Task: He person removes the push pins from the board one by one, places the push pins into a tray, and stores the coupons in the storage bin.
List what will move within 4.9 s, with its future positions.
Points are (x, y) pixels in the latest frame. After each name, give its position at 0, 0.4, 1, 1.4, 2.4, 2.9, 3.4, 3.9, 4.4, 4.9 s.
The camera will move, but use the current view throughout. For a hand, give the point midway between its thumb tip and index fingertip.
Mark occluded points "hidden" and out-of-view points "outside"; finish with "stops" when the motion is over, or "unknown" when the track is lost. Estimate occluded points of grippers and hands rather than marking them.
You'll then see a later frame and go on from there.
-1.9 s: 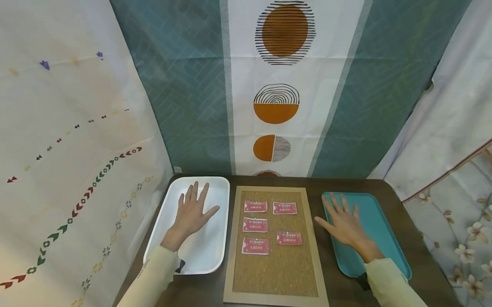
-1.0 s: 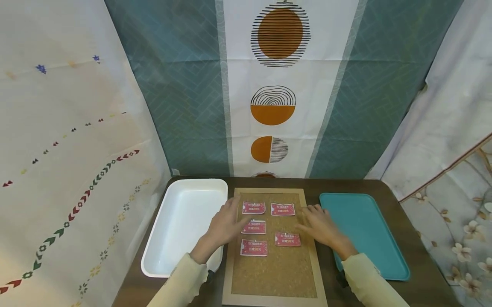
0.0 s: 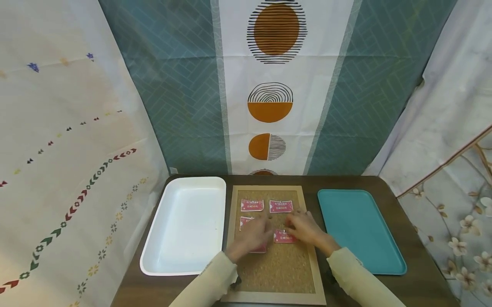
left hand: (270, 221) (276, 228) (276, 233) stops

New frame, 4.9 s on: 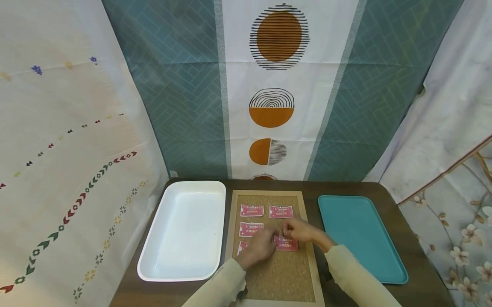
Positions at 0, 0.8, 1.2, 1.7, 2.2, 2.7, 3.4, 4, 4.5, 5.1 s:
pink coupon: (286, 244) (269, 227) (255, 220) (230, 214) (211, 213) (209, 222) stops
small push pin: (284, 233) (304, 221) (316, 224) (327, 227) (333, 228) (336, 233) (335, 235) hidden hidden hidden
left hand: (275, 240) (260, 222) (246, 216) (221, 211) (199, 213) (197, 221) (197, 226) (200, 220) (218, 208) (241, 204)
right hand: (284, 234) (303, 221) (314, 222) (325, 227) (331, 229) (334, 234) (333, 236) (329, 233) (314, 222) (297, 212)

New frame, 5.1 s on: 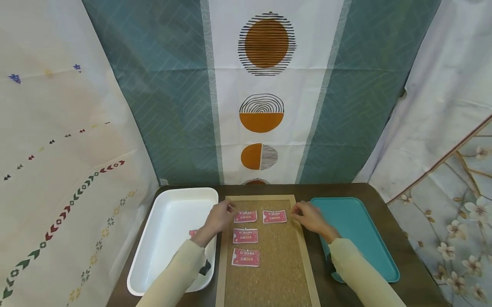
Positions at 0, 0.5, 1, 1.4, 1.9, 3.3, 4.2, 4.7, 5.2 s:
pink coupon: (274, 217) (274, 217) (274, 217) (274, 217) (274, 217) (274, 217) (271, 216) (264, 213) (257, 210)
small push pin: (274, 211) (274, 211) (274, 211) (273, 210) (274, 211) (273, 211) (281, 208) (285, 211) (291, 212)
left hand: (234, 210) (253, 212) (259, 213) (261, 214) (265, 214) (265, 214) (261, 212) (253, 210) (247, 207)
right hand: (290, 215) (278, 212) (273, 212) (272, 212) (271, 212) (272, 213) (279, 209) (284, 211) (290, 212)

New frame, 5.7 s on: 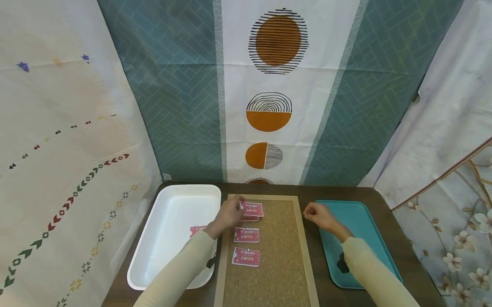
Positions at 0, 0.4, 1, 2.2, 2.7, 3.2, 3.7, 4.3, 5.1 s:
pink coupon: (251, 209) (243, 208) (227, 207) (203, 218) (202, 225) (198, 229) stops
small push pin: (304, 215) (314, 217) (324, 223) (329, 228) (329, 229) hidden hidden hidden (331, 230)
left hand: (242, 205) (233, 205) (217, 206) (194, 219) (190, 227) (194, 221) (204, 219) (220, 221) (235, 233)
right hand: (303, 216) (312, 218) (322, 224) (327, 230) (327, 230) (325, 228) (314, 223) (297, 223) (270, 233)

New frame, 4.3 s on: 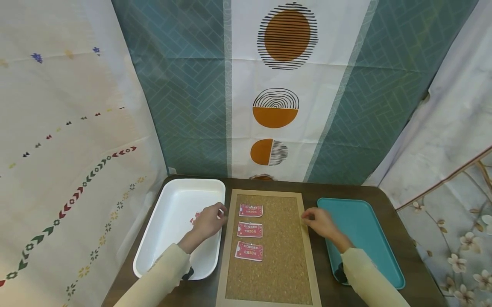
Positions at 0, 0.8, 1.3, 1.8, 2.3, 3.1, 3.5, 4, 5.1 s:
left hand: (224, 215) (239, 228) (243, 236) (240, 242) (241, 244) (243, 247) (242, 248) (243, 248) (243, 240)
right hand: (301, 220) (273, 228) (259, 234) (251, 241) (250, 244) (248, 245) (249, 245) (248, 245) (253, 238)

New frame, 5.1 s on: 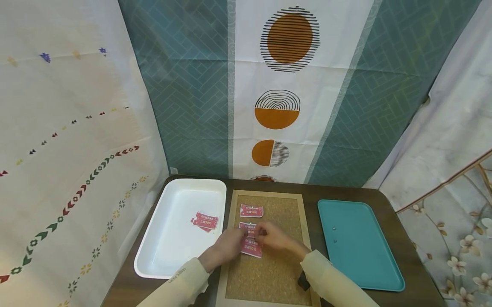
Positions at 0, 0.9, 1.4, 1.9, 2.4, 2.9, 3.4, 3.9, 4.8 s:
pink coupon: (250, 247) (244, 232) (237, 225) (230, 223) (219, 219) (210, 217) (205, 223) stops
small push pin: (256, 239) (269, 230) (278, 229) (289, 228) (300, 227) (316, 228) (328, 228) (333, 234) hidden
left hand: (243, 240) (238, 225) (230, 220) (221, 219) (209, 215) (199, 215) (194, 219) stops
right hand: (253, 238) (267, 231) (278, 231) (287, 229) (299, 227) (314, 227) (325, 228) (330, 234) (324, 232)

